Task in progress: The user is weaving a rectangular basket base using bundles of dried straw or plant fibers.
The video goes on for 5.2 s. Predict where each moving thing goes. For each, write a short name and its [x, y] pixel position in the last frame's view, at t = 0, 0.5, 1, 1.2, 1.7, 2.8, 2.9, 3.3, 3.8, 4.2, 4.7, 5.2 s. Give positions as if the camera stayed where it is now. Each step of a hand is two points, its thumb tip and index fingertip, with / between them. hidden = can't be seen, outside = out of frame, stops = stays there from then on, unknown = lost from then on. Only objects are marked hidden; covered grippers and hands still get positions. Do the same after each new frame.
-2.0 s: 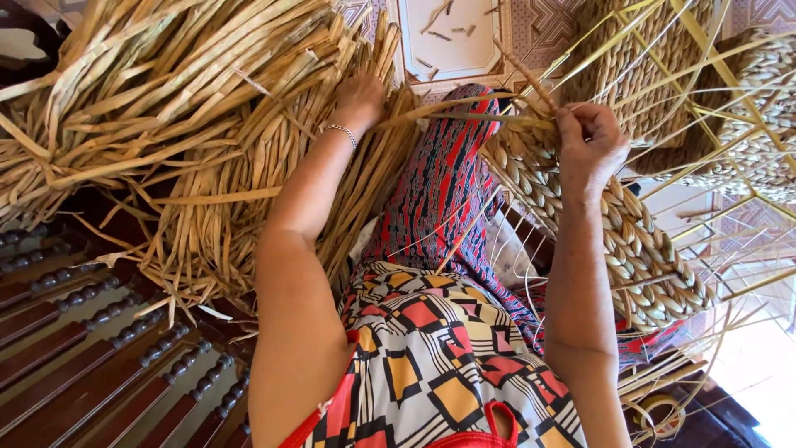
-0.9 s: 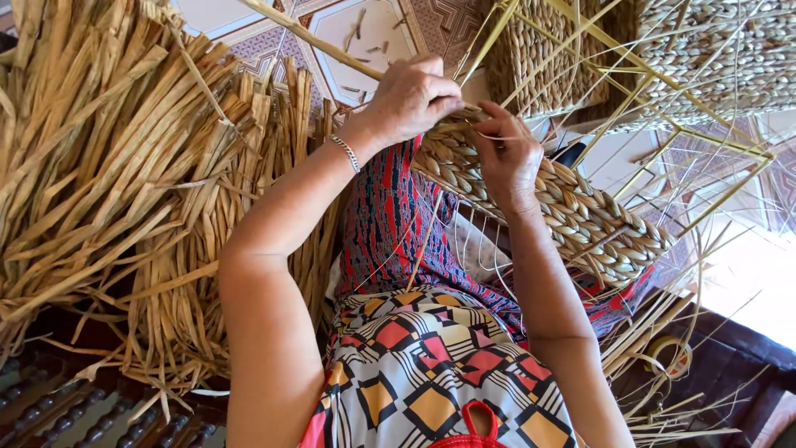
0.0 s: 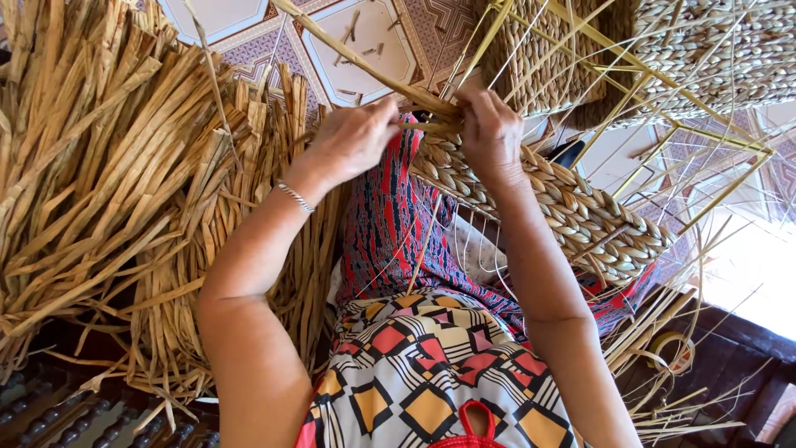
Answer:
partly woven straw basket on yellow frame: [550, 199] [549, 201] [548, 200] [545, 201] [540, 209] [553, 195] [542, 197] [536, 196] [512, 205] [563, 225] [497, 188] [510, 193]
long dried straw strand: [367, 68] [352, 53] [324, 85] [324, 88] [315, 89] [308, 100] [306, 102] [386, 113] [343, 82] [305, 55] [344, 103] [341, 128]
left hand: [398, 124]/[387, 123] [460, 86]/[459, 82] [452, 96]/[452, 102] [436, 104]/[442, 103] [391, 91]/[393, 97] [415, 78]/[423, 65] [419, 73]/[426, 71] [396, 61]/[393, 72] [383, 66]/[386, 75] [268, 52]/[311, 41] [415, 133]/[406, 128] [428, 144]/[415, 143]
right hand: [478, 104]/[475, 99] [480, 101]/[479, 94] [479, 101]/[490, 82] [480, 103]/[489, 82] [476, 103]/[483, 83] [504, 121]/[509, 99] [544, 132]/[546, 122] [651, 198]/[652, 192] [675, 234]/[677, 232] [699, 237]/[700, 236] [690, 271]/[696, 265] [657, 365]/[655, 357]

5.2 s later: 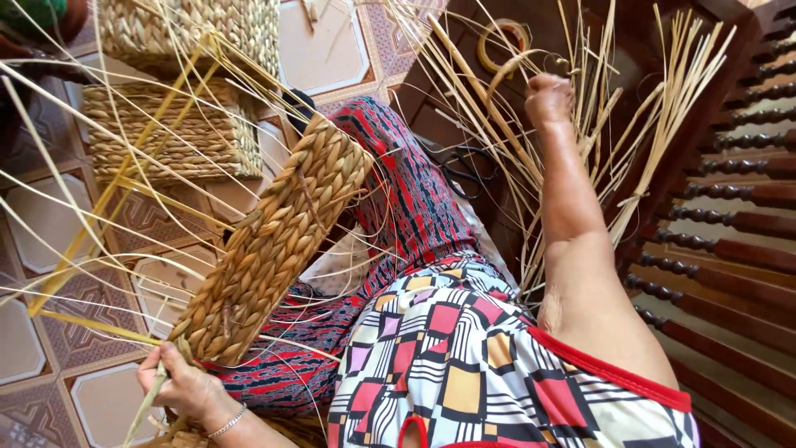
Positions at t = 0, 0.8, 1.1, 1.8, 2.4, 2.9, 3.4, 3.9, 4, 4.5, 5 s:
partly woven straw basket on yellow frame: [271, 236] [259, 235] [259, 234] [283, 231] [245, 267] [245, 267] [245, 267] [245, 267] [245, 267] [245, 267] [229, 299]
long dried straw strand: [149, 396] [134, 409] [131, 412] [112, 428] [174, 382] stops
thin pale reed strip: hidden hidden [509, 142] [415, 61] [185, 200] [179, 275] [191, 276] [183, 306] [172, 318] [165, 357] [169, 389]
left hand: [164, 345]/[162, 353] [145, 352]/[145, 356] [144, 348]/[145, 350] [167, 365]/[153, 378] [146, 289]/[152, 260] [145, 289]/[141, 262] [147, 298]/[150, 279] [154, 325]/[153, 310] [153, 333]/[153, 319] [180, 362]/[176, 339] [188, 382]/[184, 368]
right hand: [539, 93]/[529, 93] [527, 76]/[531, 87] [452, 162]/[461, 154] [423, 37]/[417, 52] [208, 210]/[210, 217] [215, 263]/[222, 266] [240, 262]/[228, 256] [240, 286]/[233, 285] [234, 292]/[225, 292] [223, 331]/[215, 333] [177, 353]/[172, 356]

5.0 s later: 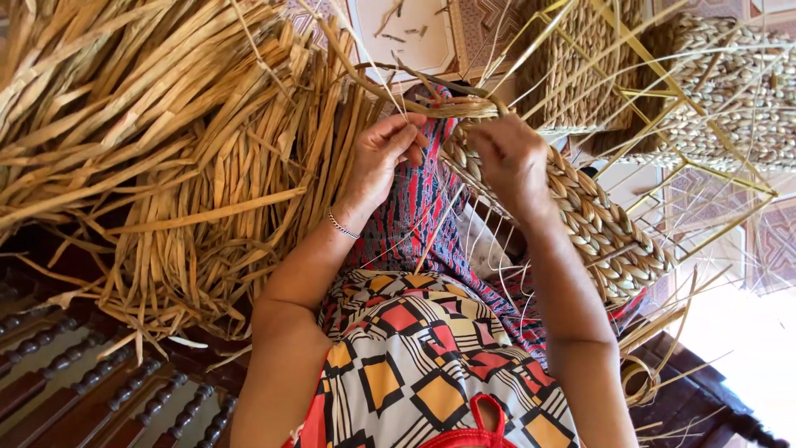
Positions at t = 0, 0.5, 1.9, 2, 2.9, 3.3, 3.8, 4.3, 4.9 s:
partly woven straw basket on yellow frame: [566, 205] [563, 200] [566, 194] [570, 188] [602, 197] [577, 178] [563, 170] stops
long dried straw strand: [373, 87] [371, 80] [391, 79] stops
thin pale reed strip: [398, 106] [402, 107] [485, 69] [492, 76] [550, 141] [542, 127] [538, 120] stops
left hand: [412, 130]/[421, 120] [409, 129]/[416, 112] [496, 88]/[493, 73] [491, 81]/[484, 65] [600, 103]/[596, 102] [579, 105]/[574, 105] [570, 101]/[565, 101] [565, 96]/[558, 97] [569, 99]/[563, 101]
right hand: [474, 133]/[473, 130] [447, 112]/[446, 88] [677, 150]/[667, 159] [702, 171]/[692, 175] [749, 241]/[754, 226] [671, 379]/[671, 374] [645, 385]/[644, 378] [638, 413]/[637, 410] [635, 439]/[636, 438]

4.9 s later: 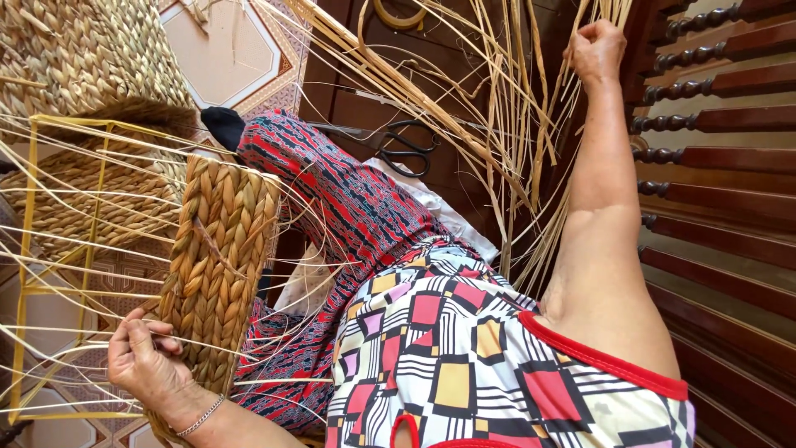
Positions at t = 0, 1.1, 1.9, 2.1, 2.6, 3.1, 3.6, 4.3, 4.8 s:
partly woven straw basket on yellow frame: [218, 274] [220, 302] [220, 302] [220, 302] [220, 302] [227, 277] [226, 285] stops
long dried straw strand: outside outside outside outside outside outside [47, 396] outside [127, 441]
thin pale reed strip: [168, 337] [215, 319] [203, 339] [196, 361] [182, 438] outside [183, 371] [186, 402] [165, 409]
thin pale reed strip: [578, 44] [178, 281] [160, 327] [150, 353] [157, 446] outside [157, 372] [171, 410] [157, 414]
left hand: [131, 318]/[140, 312] [188, 306]/[195, 291] [192, 333]/[186, 329] [176, 357]/[171, 349] [172, 437]/[170, 434] outside/[175, 446] [166, 375]/[159, 372] [169, 411]/[179, 399] [167, 409]/[169, 403]
right hand: [577, 37]/[574, 37] [167, 274]/[170, 266] [138, 329]/[140, 322] [138, 355]/[137, 349] [124, 396]/[115, 399] [151, 391]/[150, 392] [81, 384]/[88, 381] [146, 392]/[134, 401] [163, 382]/[146, 393]

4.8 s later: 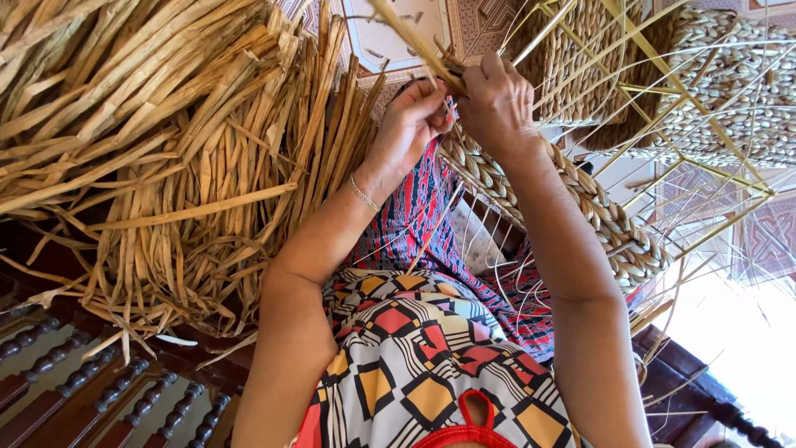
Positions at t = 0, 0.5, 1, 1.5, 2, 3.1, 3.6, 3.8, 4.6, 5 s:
long dried straw strand: [410, 37] [539, 25] [600, 37] [555, 14] [526, 16] [430, 44] [454, 18] [473, 14] [508, 55] [522, 84]
thin pale reed strip: [438, 93] [484, 100] [469, 97] [460, 77] hidden [450, 156] [443, 143] [446, 143] [456, 169] [456, 169]
thin pale reed strip: [434, 82] [491, 78] [476, 65] [460, 60] hidden [452, 156] [447, 142] [450, 143] [471, 164] [471, 164]
left hand: [439, 96]/[443, 99] [477, 116]/[480, 101] [470, 85]/[472, 85] [464, 94]/[467, 94] [486, 94]/[483, 88] [485, 112]/[480, 98] [481, 78]/[484, 65] [484, 75]/[472, 46] [504, 88]/[488, 97] [505, 79]/[501, 93]
right hand: [465, 97]/[470, 85] [508, 66]/[504, 63] [530, 66]/[530, 60] [503, 51]/[504, 27] [517, 55]/[512, 34] [504, 75]/[507, 60] [508, 73]/[512, 66] [508, 77]/[517, 57] [511, 101]/[519, 78] [525, 89]/[528, 84]

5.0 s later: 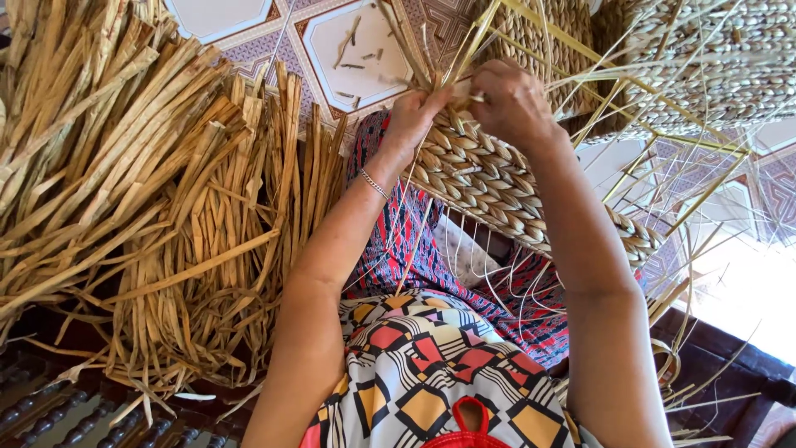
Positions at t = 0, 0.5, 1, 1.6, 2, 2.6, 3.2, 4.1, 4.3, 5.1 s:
partly woven straw basket on yellow frame: [535, 197] [535, 196] [537, 198] [534, 199] [540, 213] stops
long dried straw strand: [463, 97] [465, 90] [459, 110] [521, 163] [463, 219] [499, 237] [499, 237] [499, 237] [499, 237] [547, 134]
left hand: [451, 95]/[453, 107] [433, 95]/[432, 100] [446, 108]/[444, 105] [449, 98]/[447, 95] [485, 112]/[483, 102] [469, 106]/[470, 100] [473, 119]/[478, 111] [482, 113]/[480, 104] [480, 109]/[481, 103] [473, 132]/[490, 130]
right hand: [469, 101]/[471, 96] [479, 93]/[489, 91] [465, 126]/[471, 117] [540, 208]/[555, 216] [476, 300]/[476, 288] [487, 124]/[491, 102] [493, 94]/[491, 78] [521, 144]/[541, 157] [534, 194]/[539, 202] [566, 134]/[567, 142]

